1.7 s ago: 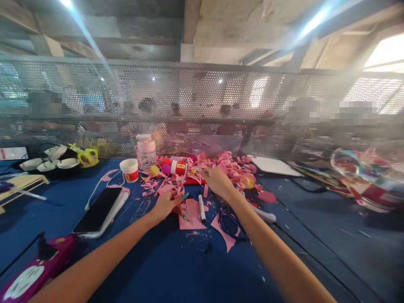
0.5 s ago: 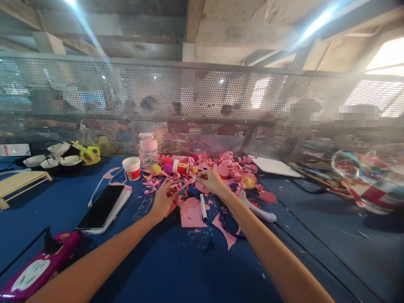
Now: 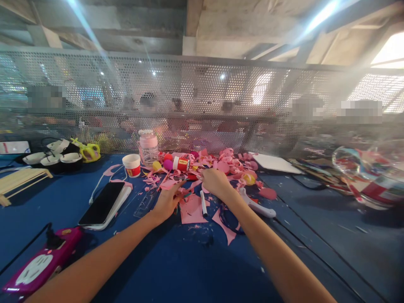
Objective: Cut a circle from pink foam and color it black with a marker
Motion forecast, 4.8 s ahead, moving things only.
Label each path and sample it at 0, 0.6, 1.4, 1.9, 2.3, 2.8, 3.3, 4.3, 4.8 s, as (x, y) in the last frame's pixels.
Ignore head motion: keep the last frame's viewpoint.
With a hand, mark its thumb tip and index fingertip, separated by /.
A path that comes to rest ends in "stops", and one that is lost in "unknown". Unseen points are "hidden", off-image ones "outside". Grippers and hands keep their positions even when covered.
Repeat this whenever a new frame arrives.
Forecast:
right hand: (202, 179)/(200, 180) (190, 193)/(191, 183) (195, 192)/(189, 190) (197, 192)/(191, 192) (197, 192)/(191, 192) (191, 199)/(190, 192) (189, 188)/(189, 193) (196, 176)/(199, 181) (218, 165)/(217, 168)

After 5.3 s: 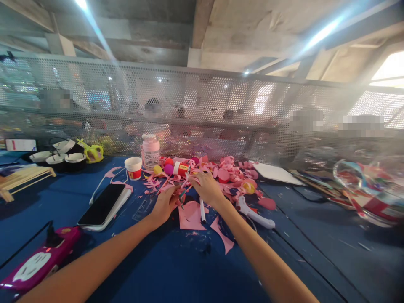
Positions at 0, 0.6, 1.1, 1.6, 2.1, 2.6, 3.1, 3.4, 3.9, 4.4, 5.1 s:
teal craft knife: (181, 194) (171, 187) (175, 187) (167, 183) (171, 189) (176, 189) (178, 195) (178, 193) (172, 189) (169, 187) (169, 183)
left hand: (179, 193)/(182, 188) (172, 188)/(173, 195) (170, 189)/(173, 189) (171, 185)/(173, 187) (174, 186)/(180, 189) (177, 188)/(180, 194) (176, 200)/(178, 202) (176, 196)/(177, 200) (172, 189)/(175, 199) (172, 185)/(173, 194) (171, 185)/(174, 182)
right hand: (189, 179)/(190, 181) (202, 167)/(204, 178) (211, 168)/(212, 178) (202, 171)/(203, 183) (193, 172)/(196, 184) (191, 173)/(197, 185) (190, 178)/(199, 187) (188, 175)/(197, 186) (186, 175)/(193, 185) (182, 178)/(189, 187) (189, 174)/(197, 182)

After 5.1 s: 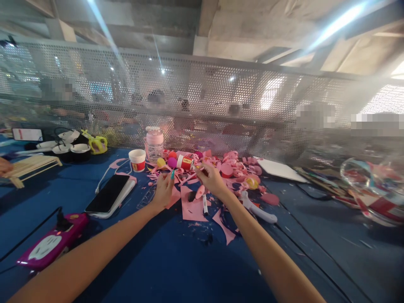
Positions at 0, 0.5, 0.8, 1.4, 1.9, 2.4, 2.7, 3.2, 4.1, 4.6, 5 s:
teal craft knife: (172, 176) (176, 182) (179, 186) (181, 185) (178, 180) (177, 180) (182, 189) (178, 181) (183, 190) (187, 188) (187, 178)
thin pink foam strip: hidden hidden hidden hidden hidden hidden (193, 180) (188, 175) (194, 183) (206, 184) (205, 191)
left hand: (175, 177)/(178, 175) (182, 187)/(180, 191) (179, 185)/(178, 194) (182, 184)/(185, 179) (179, 180)/(180, 185) (180, 180)/(183, 184) (185, 189)/(186, 195) (178, 183)/(181, 189) (197, 203)/(197, 180) (183, 183)/(184, 183) (186, 178)/(186, 180)
right hand: (193, 167)/(201, 176) (192, 167)/(200, 179) (190, 169)/(199, 179) (189, 170)/(198, 178) (201, 169)/(204, 172) (198, 166)/(198, 175) (188, 170)/(188, 176) (188, 169)/(189, 176) (202, 175)/(204, 179) (216, 178)/(216, 184) (205, 184)/(205, 192)

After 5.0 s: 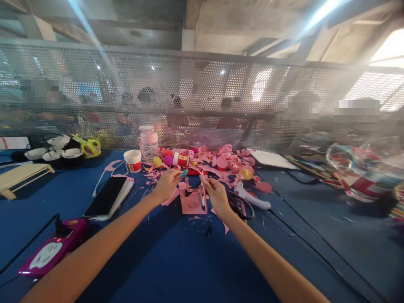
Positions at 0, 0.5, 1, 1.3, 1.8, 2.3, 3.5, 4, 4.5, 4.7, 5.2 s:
teal craft knife: (184, 174) (186, 176) (183, 177) (185, 178) (183, 178) (189, 180) (190, 181) (188, 181) hidden hidden hidden
thin pink foam strip: (203, 185) (189, 190) (187, 191) (186, 192) (192, 183) (193, 189) (190, 198) (189, 200) stops
left hand: (183, 175)/(184, 177) (186, 178)/(185, 184) (182, 177)/(181, 186) (183, 178)/(179, 187) (181, 178)/(179, 186) (187, 178)/(188, 179) (189, 181)/(181, 189) (185, 185)/(180, 191) (186, 189)/(182, 191) (182, 188)/(182, 191) (181, 188)/(183, 192)
right hand: (201, 179)/(203, 186) (186, 192)/(193, 195) (187, 191)/(187, 198) (187, 190)/(187, 201) (195, 184)/(191, 197) (194, 185)/(190, 195) (186, 194)/(184, 197) (185, 198)/(186, 199) (183, 197)/(184, 199) (185, 199)/(185, 200) (191, 199)/(188, 200)

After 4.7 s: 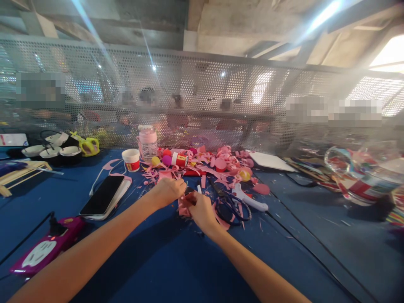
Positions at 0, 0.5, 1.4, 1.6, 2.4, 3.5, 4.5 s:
thin pink foam strip: (185, 202) (186, 202) (192, 187) (193, 185) (201, 185) stops
left hand: (180, 188)/(179, 191) (178, 187)/(181, 192) (173, 170)/(169, 173) (174, 173)/(168, 177) (194, 189)/(187, 196) (189, 190)/(186, 196) (187, 193)/(190, 195)
right hand: (182, 199)/(182, 200) (188, 199)/(186, 200) (189, 186)/(186, 191) (191, 184)/(186, 187) (197, 182)/(198, 184) (199, 182)/(196, 183) (199, 183)/(199, 189)

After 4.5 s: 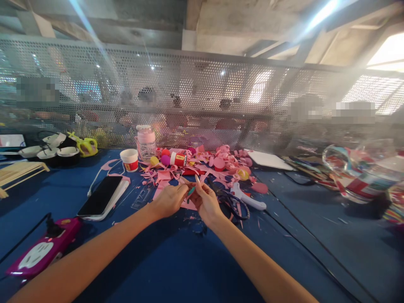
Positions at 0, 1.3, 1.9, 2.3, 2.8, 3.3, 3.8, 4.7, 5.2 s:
teal craft knife: (190, 192) (189, 190) (180, 179) (174, 179) (188, 179) (183, 178) (181, 176) (178, 169) (192, 186)
thin pink foam strip: (196, 183) (196, 182) (195, 187) (193, 188) (184, 196) (182, 198) (182, 197) (187, 193) (187, 193)
left hand: (185, 192)/(188, 194) (187, 190)/(187, 196) (179, 179)/(177, 186) (173, 178)/(168, 184) (186, 178)/(179, 185) (180, 180)/(179, 186) (179, 177)/(177, 184) (181, 172)/(183, 178) (186, 185)/(183, 190)
right hand: (196, 183)/(197, 188) (196, 182)/(194, 184) (198, 181)/(194, 179) (189, 185)/(185, 188) (178, 195)/(179, 199) (176, 195)/(178, 204) (178, 194)/(176, 202) (181, 191)/(181, 198) (179, 196)/(185, 196)

